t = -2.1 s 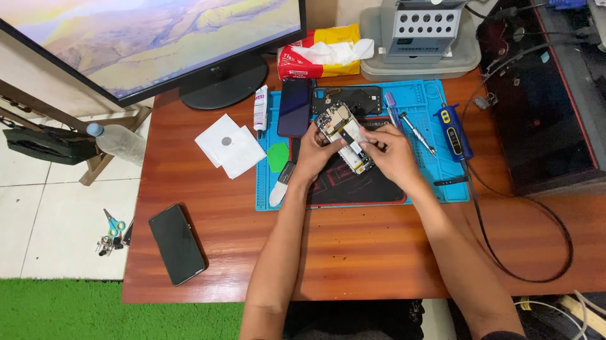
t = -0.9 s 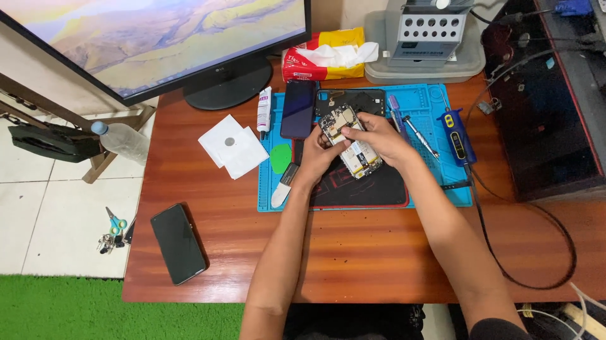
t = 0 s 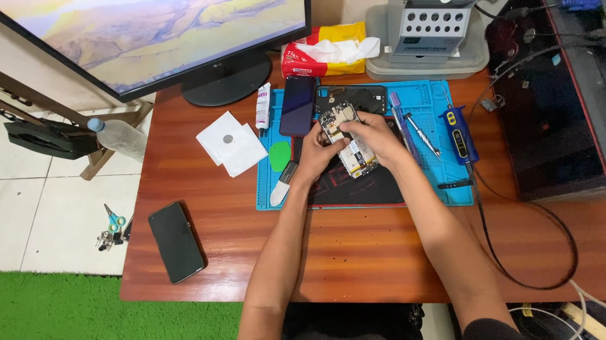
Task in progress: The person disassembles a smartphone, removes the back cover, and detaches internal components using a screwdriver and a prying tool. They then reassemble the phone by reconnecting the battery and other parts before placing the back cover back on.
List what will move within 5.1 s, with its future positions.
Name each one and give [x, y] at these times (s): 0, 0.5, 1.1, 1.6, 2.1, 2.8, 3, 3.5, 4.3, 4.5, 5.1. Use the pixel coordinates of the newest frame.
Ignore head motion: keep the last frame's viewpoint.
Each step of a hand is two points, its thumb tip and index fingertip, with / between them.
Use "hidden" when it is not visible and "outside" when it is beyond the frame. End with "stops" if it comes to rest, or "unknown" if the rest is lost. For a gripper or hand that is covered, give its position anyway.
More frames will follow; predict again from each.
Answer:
opened smartphone with exposed battery and board: [348, 140] [347, 142] [348, 142] [349, 144] [350, 144] [349, 145] [348, 145] [344, 145] [328, 146] stops
left hand: [352, 140]/[341, 121] [351, 140]/[342, 120] [354, 139]/[344, 121] [354, 142]/[346, 122] [353, 142]/[345, 121] [353, 143]/[348, 124] [353, 142]/[347, 122] [326, 125]/[333, 110] [303, 134]/[334, 112] [307, 132]/[334, 111] [314, 129]/[334, 112]
right hand: [332, 128]/[334, 128] [336, 126]/[339, 126] [343, 126]/[341, 122] [345, 127]/[342, 125] [348, 129]/[345, 127] [348, 127]/[343, 131] [346, 126]/[341, 132] [347, 125]/[348, 121] [338, 131]/[336, 124] [340, 131]/[336, 125] [337, 134]/[332, 128]

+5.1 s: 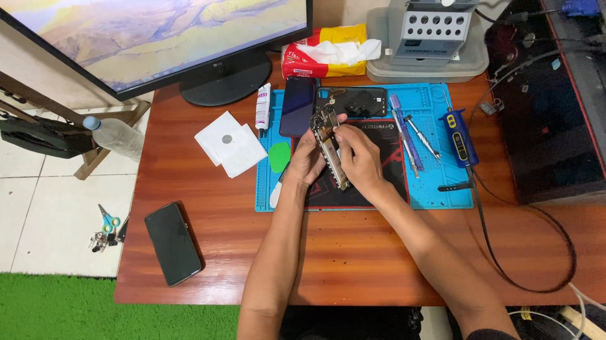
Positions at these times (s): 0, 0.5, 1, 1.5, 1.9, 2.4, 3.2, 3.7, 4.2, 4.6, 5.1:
opened smartphone with exposed battery and board: [330, 148] [331, 146] [325, 136] [336, 145] [337, 144] [338, 145] [338, 145] [340, 145] [341, 146] stops
left hand: [315, 130]/[334, 113] [315, 121]/[328, 112] [315, 121]/[319, 110] [325, 120]/[317, 107] [330, 121]/[317, 106] [334, 123]/[320, 106] [335, 122]/[321, 103] [337, 122]/[323, 102] [340, 125]/[325, 102] [345, 124]/[329, 102] [345, 127]/[331, 104]
right hand: [338, 135]/[333, 129] [332, 137]/[332, 124] [325, 145]/[329, 136] [346, 140]/[337, 136] [349, 142]/[340, 138] [352, 144]/[342, 138] [347, 143]/[343, 134] [347, 143]/[346, 135] [348, 137]/[347, 134] stops

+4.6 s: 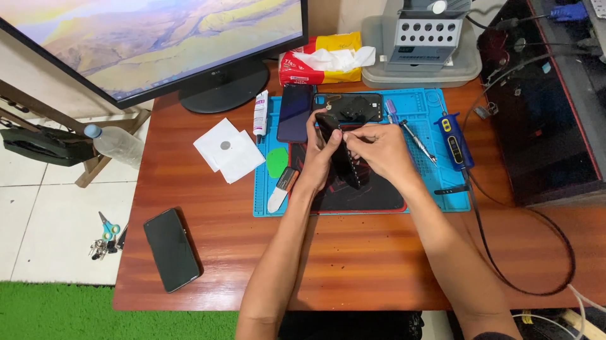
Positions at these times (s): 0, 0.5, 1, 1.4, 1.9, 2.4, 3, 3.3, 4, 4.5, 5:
opened smartphone with exposed battery and board: [339, 152] [340, 154] [325, 154] [326, 156] [334, 157] [334, 157] [334, 157] [330, 153] [357, 151] [355, 158] [356, 162]
small black motherboard cover: [355, 108] [355, 108] [355, 108] [355, 108] [351, 104] [356, 108] [366, 117] [374, 137] [377, 147] [363, 154] [350, 161]
left hand: [340, 130]/[324, 108] [340, 132]/[327, 110] [305, 124]/[322, 112] [303, 123]/[337, 119] [314, 123]/[348, 124] [322, 132]/[348, 127] [327, 134]/[339, 122] [320, 130]/[328, 127] [330, 137]/[324, 122] [325, 148]/[327, 140] [320, 149]/[322, 141]
right hand: [348, 137]/[345, 134] [348, 140]/[346, 138] [328, 148]/[324, 142] [374, 124]/[363, 120] [350, 114]/[352, 95] [353, 118]/[358, 98] [360, 107]/[359, 101] [359, 128]/[361, 132] [367, 138]/[367, 140] [363, 127]/[357, 130] [352, 149]/[340, 136]

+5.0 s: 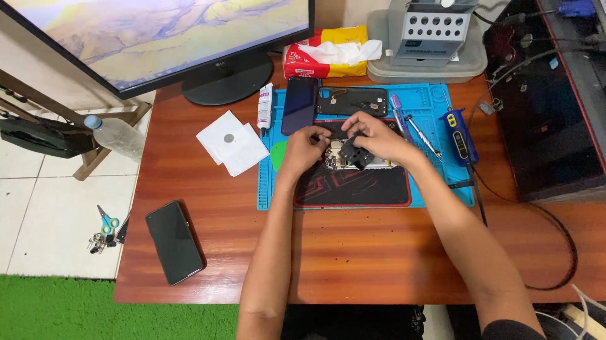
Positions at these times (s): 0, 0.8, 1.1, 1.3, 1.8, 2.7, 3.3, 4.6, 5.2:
small black motherboard cover: [356, 155] [335, 152] [336, 152] [336, 151] [335, 152] [338, 153] [347, 152] stops
silver precision screwdriver: [424, 136] [424, 136] [424, 136] [424, 136] [424, 136] [424, 136] [427, 134] [364, 115] [367, 114]
left hand: [325, 142]/[328, 135] [326, 155]/[323, 136] [328, 158]/[325, 136] [327, 158]/[324, 135] [327, 158]/[323, 141] [336, 160]/[339, 142] [338, 160]/[341, 147] [340, 133]/[341, 134] [272, 120]/[270, 122]
right hand: [359, 142]/[346, 130] [333, 148]/[329, 137] [332, 149]/[329, 138] [332, 150]/[330, 139] [334, 151]/[333, 142] [343, 152]/[345, 149] [421, 135]/[421, 132] [355, 113]/[369, 98] [358, 113]/[371, 98]

